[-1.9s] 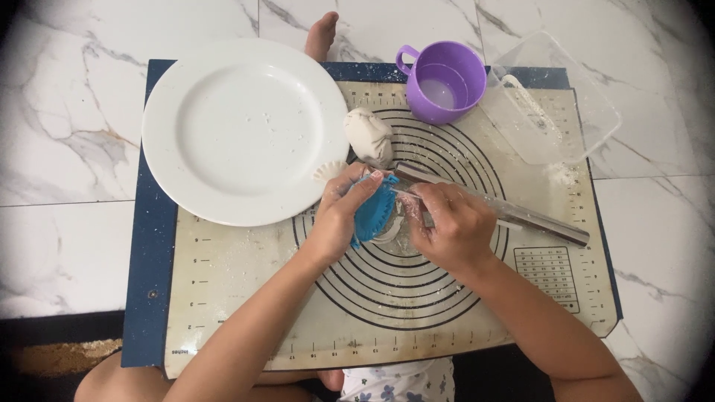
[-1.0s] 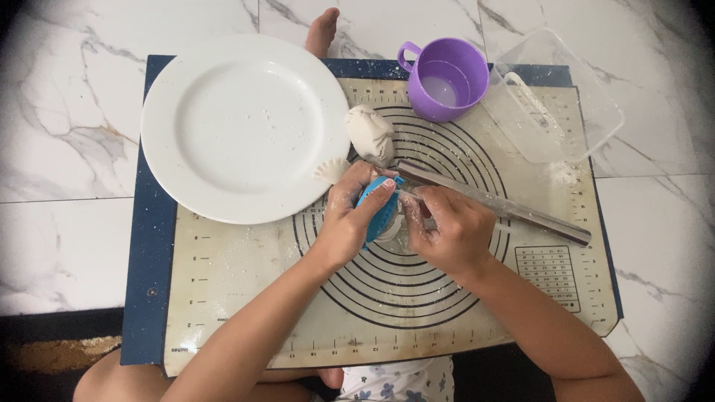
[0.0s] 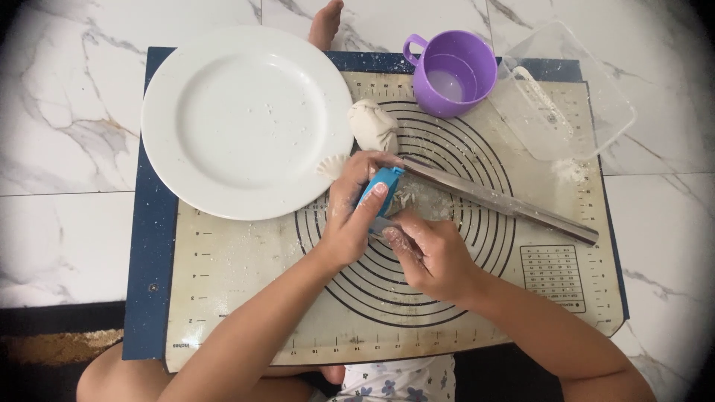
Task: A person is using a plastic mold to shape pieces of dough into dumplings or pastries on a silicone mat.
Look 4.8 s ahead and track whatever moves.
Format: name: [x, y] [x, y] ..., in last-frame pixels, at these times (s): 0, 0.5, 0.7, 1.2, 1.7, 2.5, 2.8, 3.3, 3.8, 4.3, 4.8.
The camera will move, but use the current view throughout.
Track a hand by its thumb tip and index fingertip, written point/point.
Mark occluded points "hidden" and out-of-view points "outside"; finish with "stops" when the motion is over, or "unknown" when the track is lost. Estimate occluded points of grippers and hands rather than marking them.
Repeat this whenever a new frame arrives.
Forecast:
blue plastic dumpling mold: [380, 192] [379, 202] [381, 200] [371, 194] [376, 195] [368, 193] [366, 193] [367, 199] [369, 204] [384, 212] [371, 204]
clear plastic knife: [383, 227] [483, 244] [487, 243] [497, 226] [495, 238] [494, 238] [490, 241] stops
left hand: [384, 180]/[383, 193] [386, 193]/[379, 206] [389, 194]/[382, 205] [358, 167]/[366, 176] [368, 173]/[372, 184] [356, 172]/[369, 179] [337, 171]/[361, 177] [350, 184]/[372, 176] [348, 189]/[379, 177] [366, 191]/[395, 188] [355, 189]/[373, 189]
right hand: [389, 233]/[386, 236] [393, 247]/[386, 246] [404, 241]/[390, 239] [388, 238]/[397, 232] [391, 231]/[394, 224] [396, 230]/[392, 231] [392, 235]/[392, 235] [401, 231]/[390, 234] [403, 233]/[390, 235] [406, 237]/[401, 244] [398, 237]/[396, 240]

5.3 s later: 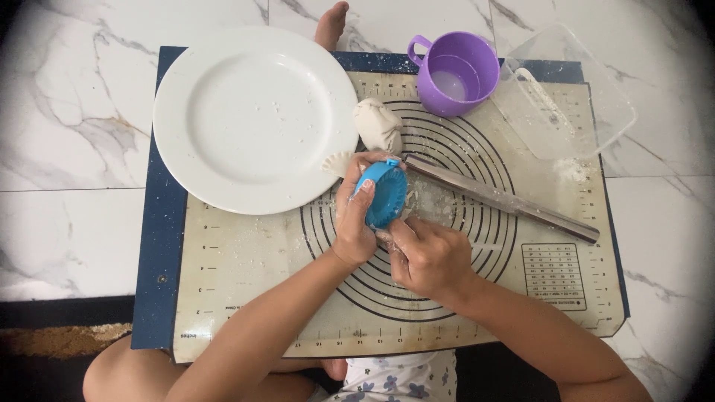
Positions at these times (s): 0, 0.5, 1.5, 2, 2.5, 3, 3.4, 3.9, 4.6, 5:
blue plastic dumpling mold: [384, 194] [384, 192] [377, 189] [376, 190] [354, 178] [374, 196] [361, 185] [362, 185] [317, 160] [273, 137]
clear plastic knife: [483, 246] [484, 238] [486, 223] [484, 226] [498, 220] [490, 241] [492, 234] [490, 231] [414, 166] [442, 149]
left hand: [369, 180]/[392, 166] [375, 184]/[387, 176] [381, 193]/[378, 191] [384, 199]/[377, 192] [352, 170]/[362, 165] [382, 212]/[374, 202] [357, 185]/[355, 187] [357, 188]/[351, 188] [297, 160]/[315, 132] [236, 119]/[244, 124]
right hand: [394, 236]/[393, 238] [394, 223]/[398, 228] [390, 227]/[394, 218] [395, 227]/[386, 222] [398, 214]/[396, 202] [402, 215]/[387, 217] [398, 219]/[387, 220] [395, 222]/[384, 222] [418, 175]/[422, 161] [447, 156]/[456, 141]

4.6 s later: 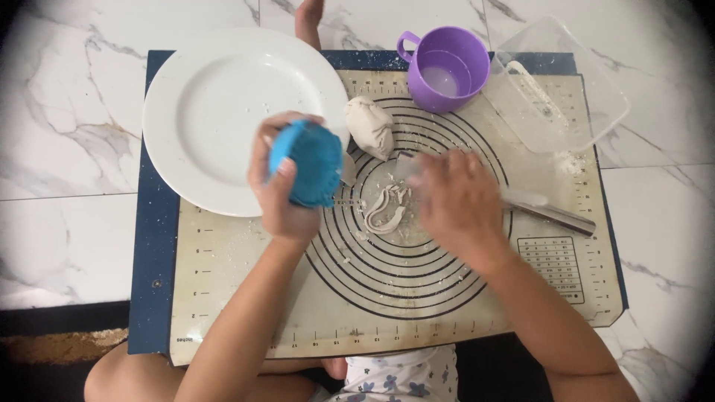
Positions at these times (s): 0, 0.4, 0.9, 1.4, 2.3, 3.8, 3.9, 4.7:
blue plastic dumpling mold: [307, 163] [263, 141] [274, 130] [275, 103] [370, 166] [364, 153] stops
crimped half-moon dumpling: [347, 170] [347, 170] [335, 169] [323, 168] [362, 123] [368, 124] [372, 122] [362, 127]
clear plastic knife: [407, 166] [435, 148] [508, 153] stops
left hand: [287, 164]/[305, 135] [225, 123]/[234, 128] [228, 120]/[260, 106] [231, 116]/[269, 81] [331, 147]/[379, 124] [314, 144]/[382, 139] [319, 143]/[381, 138] [380, 174]/[362, 142]
right hand: [413, 175]/[416, 160] [442, 154]/[450, 139] [355, 179]/[344, 145] [347, 186]/[344, 158] [380, 142]/[379, 126] [386, 133]/[390, 116] [390, 127]/[395, 110] [413, 111]/[385, 113]

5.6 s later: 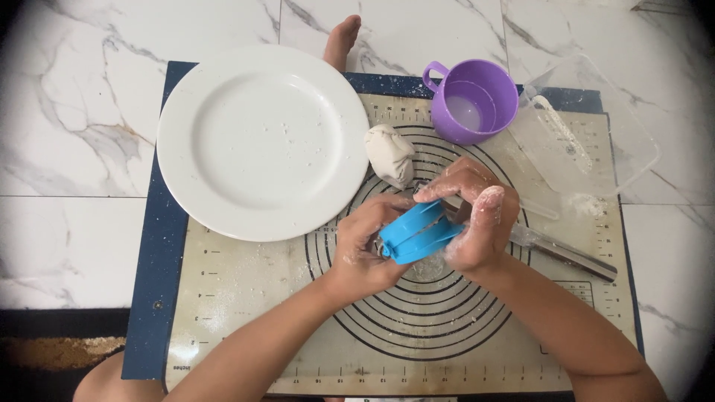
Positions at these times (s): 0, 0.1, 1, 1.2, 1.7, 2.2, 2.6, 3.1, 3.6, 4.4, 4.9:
blue plastic dumpling mold: [419, 232] [418, 231] [428, 254] [428, 258] [376, 193] [357, 186] [348, 178] [377, 172] [387, 166] [385, 166] [391, 169]
left hand: [434, 248]/[409, 228] [425, 240]/[406, 226] [438, 257]/[420, 250] [437, 258]/[423, 254] [370, 192]/[373, 187] [359, 187]/[366, 170] [354, 191]/[353, 177] [372, 197]/[369, 141] [394, 197]/[384, 146] [410, 199]/[385, 147] [413, 203]/[386, 150]
right hand: [501, 198]/[429, 206] [500, 200]/[426, 197] [487, 200]/[429, 203] [485, 191]/[429, 199] [442, 191]/[408, 145] [394, 212]/[381, 196] [401, 220]/[405, 195] [399, 210]/[408, 191] [403, 197]/[408, 181] [397, 200]/[407, 175] [407, 195]/[413, 175]

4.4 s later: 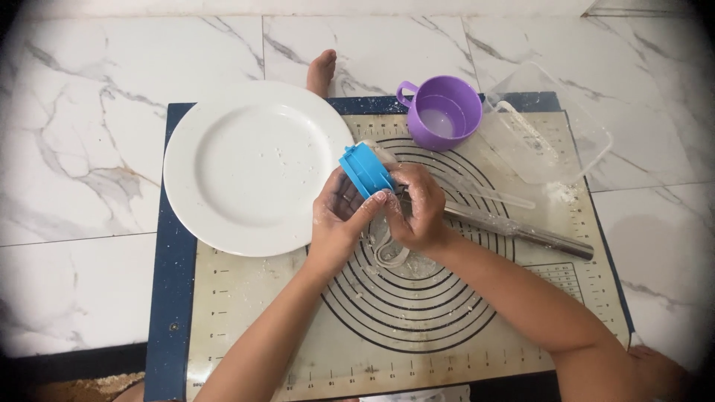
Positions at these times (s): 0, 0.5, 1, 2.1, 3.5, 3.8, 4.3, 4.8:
left hand: [392, 197]/[366, 156] [395, 201]/[367, 158] [391, 201]/[367, 162] [379, 194]/[354, 160] [376, 187]/[365, 153] [350, 189]/[361, 155] [349, 184]/[360, 151] [376, 196]/[365, 166]
right hand: [380, 199]/[386, 177] [388, 193]/[391, 175] [392, 190]/[394, 175] [388, 184]/[389, 164] [383, 177]/[391, 155] [395, 166]/[396, 142] [372, 180]/[391, 144] [386, 177]/[395, 143]

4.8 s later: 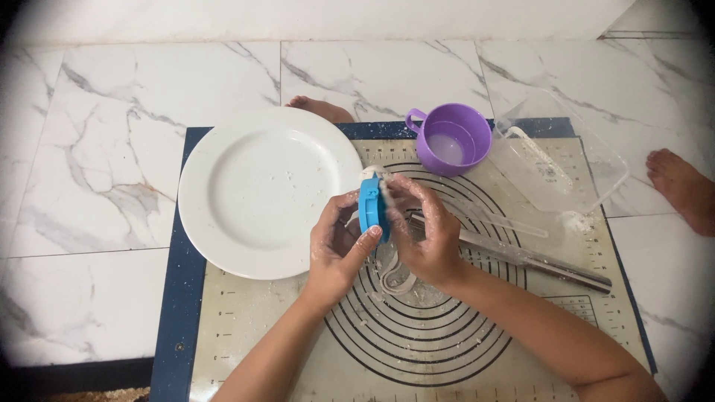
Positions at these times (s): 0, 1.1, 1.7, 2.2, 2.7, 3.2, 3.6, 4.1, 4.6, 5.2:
blue plastic dumpling mold: [372, 208] [360, 211] [389, 277] stops
crimped half-moon dumpling: [390, 198] [399, 195] [402, 198] [376, 209] [360, 209] [342, 202] [321, 192] [278, 172] [281, 136] [280, 137]
clear plastic knife: [492, 218] [492, 218] [492, 218] [492, 218] [492, 218] [492, 218] [492, 218] [448, 205] [448, 205] [455, 215]
left hand: [380, 230]/[370, 199] [361, 224]/[360, 207] [373, 224]/[378, 222] [378, 211]/[372, 204] [369, 208]/[363, 201] [342, 192]/[340, 188] [323, 189]/[314, 181] [294, 165]/[282, 157] [273, 129]/[268, 122] [403, 310]/[359, 245]
right hand: [390, 211]/[400, 179] [386, 210]/[404, 174] [395, 206]/[406, 179] [389, 208]/[393, 187] [381, 210]/[378, 206] [382, 209]/[382, 202] [382, 211]/[381, 202] [474, 212]/[476, 210] [475, 217]/[476, 210] [477, 213]/[481, 216]

